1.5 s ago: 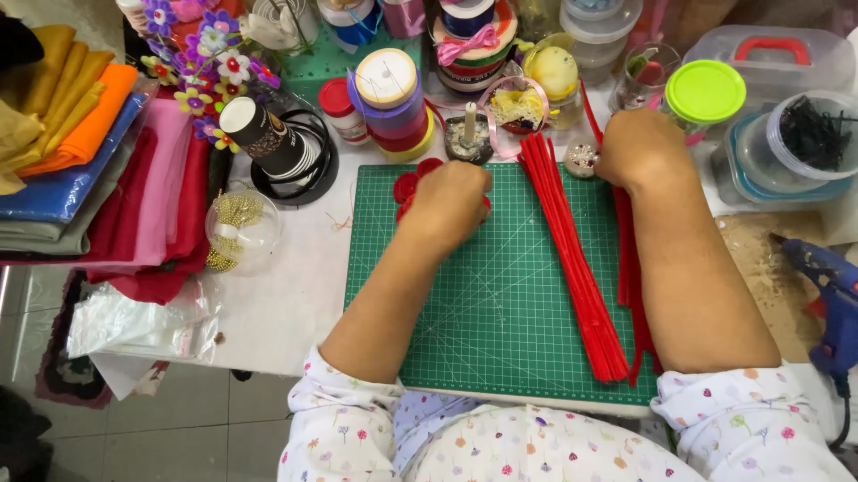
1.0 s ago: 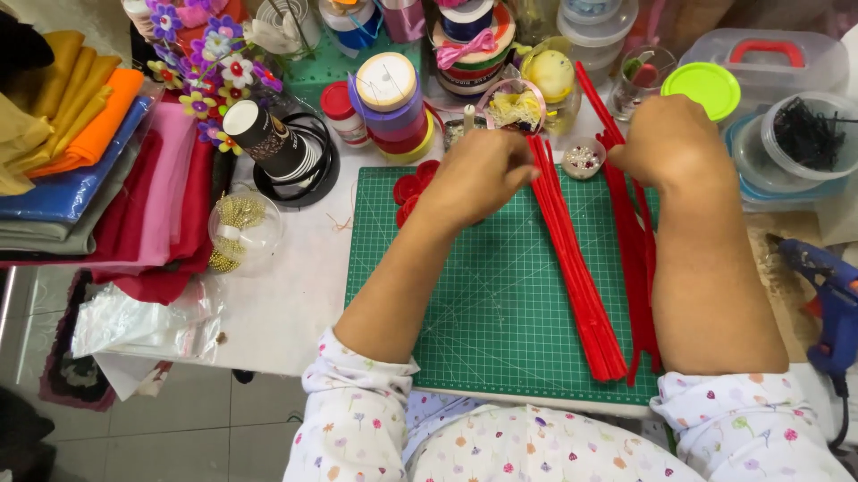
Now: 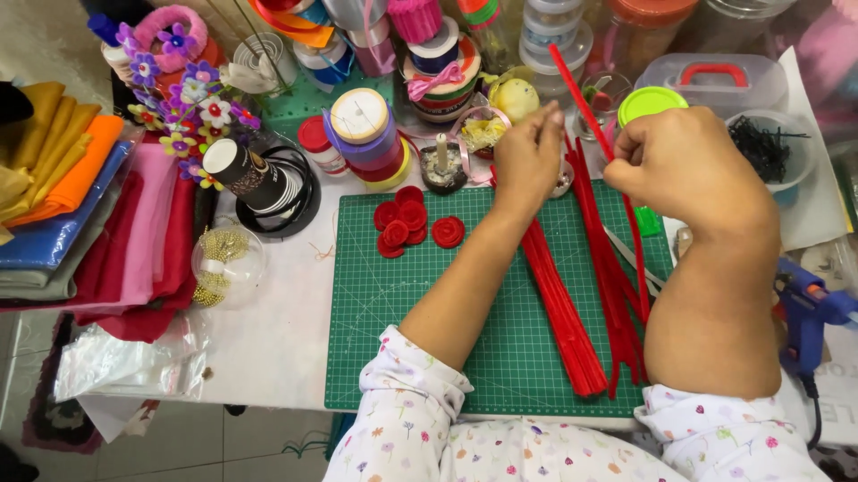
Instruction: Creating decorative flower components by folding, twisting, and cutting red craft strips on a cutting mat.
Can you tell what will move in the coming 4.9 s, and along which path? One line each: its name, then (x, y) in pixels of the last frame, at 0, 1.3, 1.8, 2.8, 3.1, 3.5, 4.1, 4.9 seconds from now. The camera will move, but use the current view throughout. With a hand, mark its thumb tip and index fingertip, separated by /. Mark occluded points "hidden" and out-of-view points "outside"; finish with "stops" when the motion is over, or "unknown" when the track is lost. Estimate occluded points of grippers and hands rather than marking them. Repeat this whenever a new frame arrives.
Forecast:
red pipe cleaner: (621, 181) (429, 142) (418, 148) (398, 151) (415, 155) (522, 167) (431, 165) (424, 169)
left hand: (558, 115)/(556, 102) (483, 117)/(494, 111) (477, 114)/(488, 114) (487, 125)/(497, 133) (494, 127)/(497, 128) (554, 146)/(555, 133) (510, 126)/(520, 143) (504, 125)/(510, 146)
right hand: (626, 167)/(627, 177) (580, 104)/(590, 104) (580, 100)/(584, 108) (583, 131)/(584, 134) (586, 123)/(586, 130) (617, 100)/(618, 102) (593, 131)/(591, 137) (571, 135)/(571, 136)

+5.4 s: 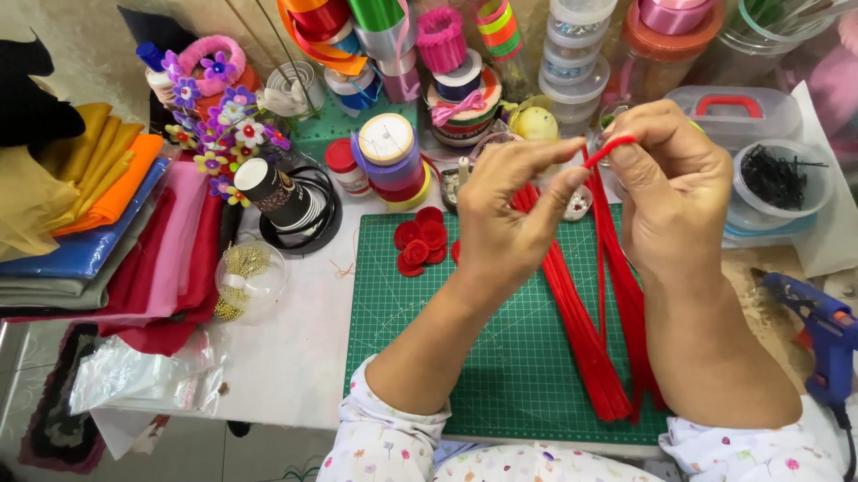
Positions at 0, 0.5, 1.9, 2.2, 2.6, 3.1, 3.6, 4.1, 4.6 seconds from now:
red pipe cleaner: (597, 155) (589, 198) (593, 155) (588, 154) (579, 164) (580, 166) (565, 143) (556, 175) (569, 172)
left hand: (583, 173)/(580, 145) (588, 212)/(587, 189) (569, 158)/(580, 145) (556, 150)/(562, 147) (558, 168)/(556, 176) (556, 163)/(553, 173) (567, 151)/(570, 145) (553, 180)/(547, 189) (569, 177)/(569, 187)
right hand: (614, 142)/(615, 142) (589, 196)/(603, 182) (585, 138)/(578, 137) (570, 145)/(568, 134) (563, 162)/(554, 155) (566, 164)/(562, 152) (573, 133)/(570, 127) (555, 177)/(553, 163) (575, 176)/(566, 162)

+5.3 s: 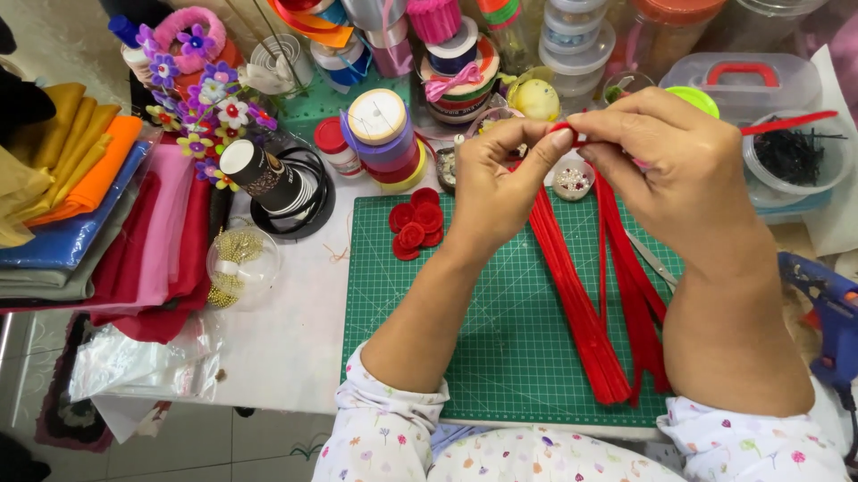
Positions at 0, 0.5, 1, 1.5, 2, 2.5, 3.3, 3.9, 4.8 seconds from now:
red pipe cleaner: (568, 133) (564, 119) (555, 155) (561, 138) (555, 120) (546, 152) (550, 128) (543, 133) (554, 125)
left hand: (566, 138)/(568, 139) (564, 131)/(566, 115) (555, 162)/(550, 174) (566, 143)/(564, 153) (561, 126)/(568, 119) (545, 152)/(541, 166) (560, 139)/(569, 132) (551, 143)/(553, 143) (559, 129)/(569, 131)
right hand: (584, 131)/(575, 118) (573, 111)/(570, 102) (557, 159)/(550, 149) (579, 138)/(563, 121) (568, 113)/(565, 105) (546, 157)/(542, 147) (568, 120)/(563, 119) (554, 135)/(556, 126) (575, 139)/(563, 115)

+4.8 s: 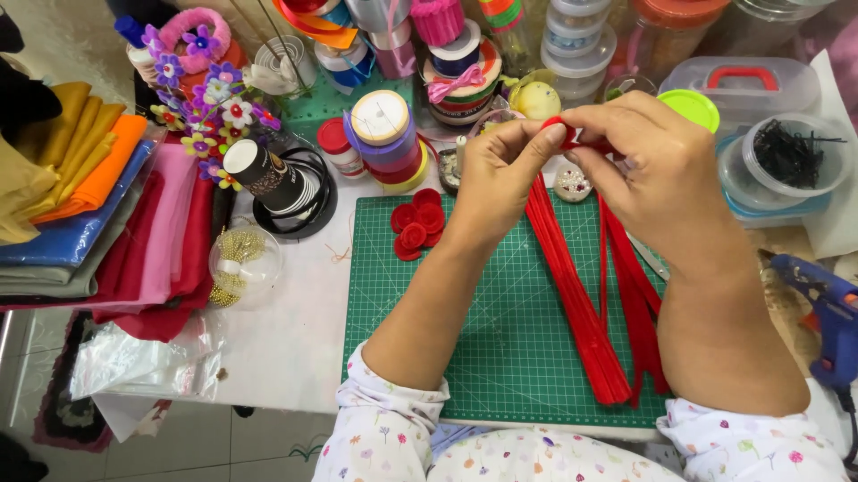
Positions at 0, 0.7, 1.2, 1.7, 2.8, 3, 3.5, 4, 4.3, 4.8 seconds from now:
red pipe cleaner: (556, 127) (568, 142) (574, 123) (547, 119) (554, 118) (561, 125) (529, 104) (567, 123) (570, 122) (567, 138)
left hand: (561, 131)/(571, 134) (570, 154)/(565, 141) (567, 138)/(564, 122) (539, 122)/(540, 119) (552, 123)/(552, 123) (559, 130)/(552, 138) (524, 113)/(535, 124) (566, 133)/(569, 138) (570, 133)/(564, 135) (567, 147)/(547, 161)
right hand: (577, 141)/(565, 117) (581, 144)/(580, 142) (586, 120)/(590, 118) (546, 139)/(550, 126) (566, 146)/(566, 135) (583, 134)/(592, 138) (624, 114)/(682, 15) (586, 115)/(593, 121) (583, 111)/(588, 114) (576, 135)/(573, 133)

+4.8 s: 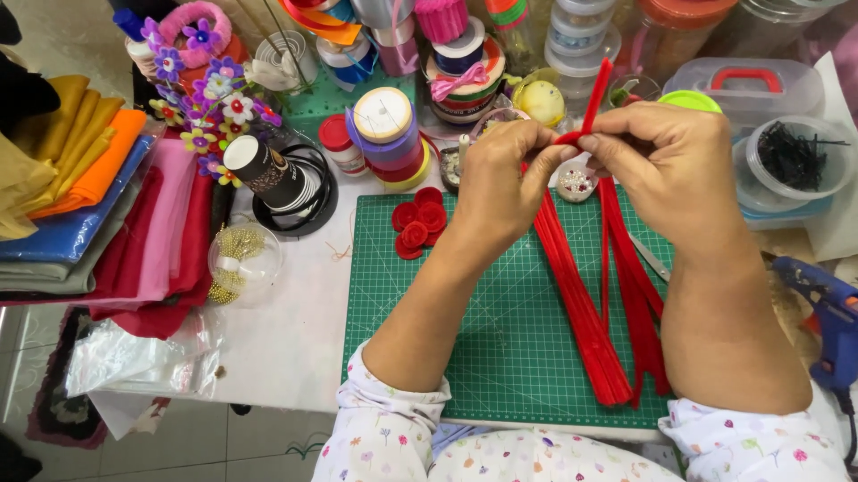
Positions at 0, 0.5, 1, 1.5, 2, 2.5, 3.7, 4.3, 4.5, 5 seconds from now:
red pipe cleaner: (572, 138) (575, 135) (580, 137) (606, 120) (583, 123) (569, 158) (586, 140) (593, 133) (589, 138) (583, 131)
left hand: (573, 148)/(552, 161) (569, 129)/(580, 108) (549, 111)/(558, 131) (589, 148)/(585, 121) (574, 140)/(569, 127) (566, 171)/(560, 158) (580, 145)/(576, 150) (582, 149)/(579, 136) (582, 157)/(577, 140) (573, 140)/(571, 133)
right hand: (582, 135)/(579, 133) (583, 128)/(575, 127) (595, 124)/(589, 131) (623, 102)/(619, 109) (598, 122)/(593, 118) (571, 155)/(579, 158) (593, 127)/(592, 138) (614, 120)/(612, 124) (609, 131)/(610, 136) (591, 123)/(598, 127)

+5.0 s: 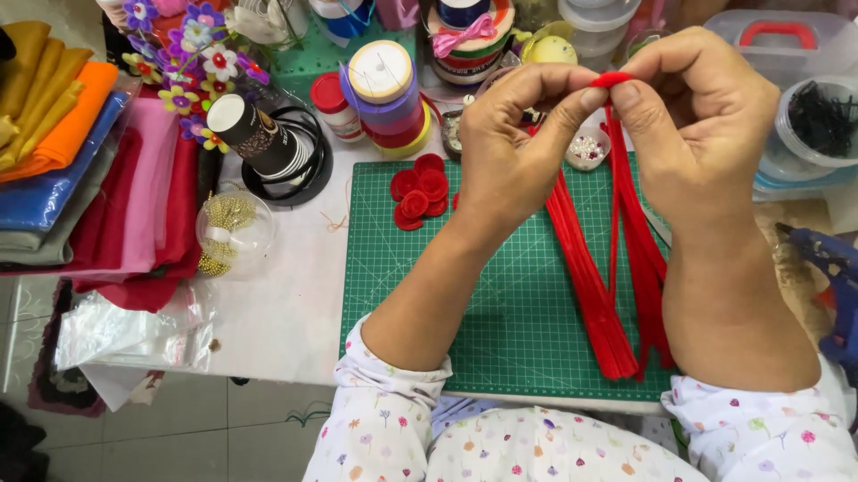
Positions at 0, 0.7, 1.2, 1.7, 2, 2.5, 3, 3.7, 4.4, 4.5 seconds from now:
red pipe cleaner: (611, 82) (459, 178) hidden hidden hidden hidden hidden (456, 208) hidden hidden
red pipe cleaner: (614, 214) (614, 214) (615, 209) (645, 166) (713, 120) (684, 151) (710, 101) (631, 46) outside outside
left hand: (599, 93)/(598, 85) (454, 180)/(452, 178) (455, 192)/(463, 95) (470, 193)/(465, 177) (470, 178)/(473, 168) (495, 100)/(503, 81) (553, 154)/(558, 120) (531, 117)/(533, 118) (561, 75)/(566, 55) (564, 76)/(565, 48)
right hand: (619, 75)/(627, 80) (615, 158)/(631, 152) (607, 156)/(629, 153) (652, 138)/(658, 165) (702, 70)/(686, 99) (582, 144)/(577, 135) (606, 91)/(600, 96) (763, 19)/(759, 1) (617, 72)/(616, 61) (605, 84)/(606, 63)

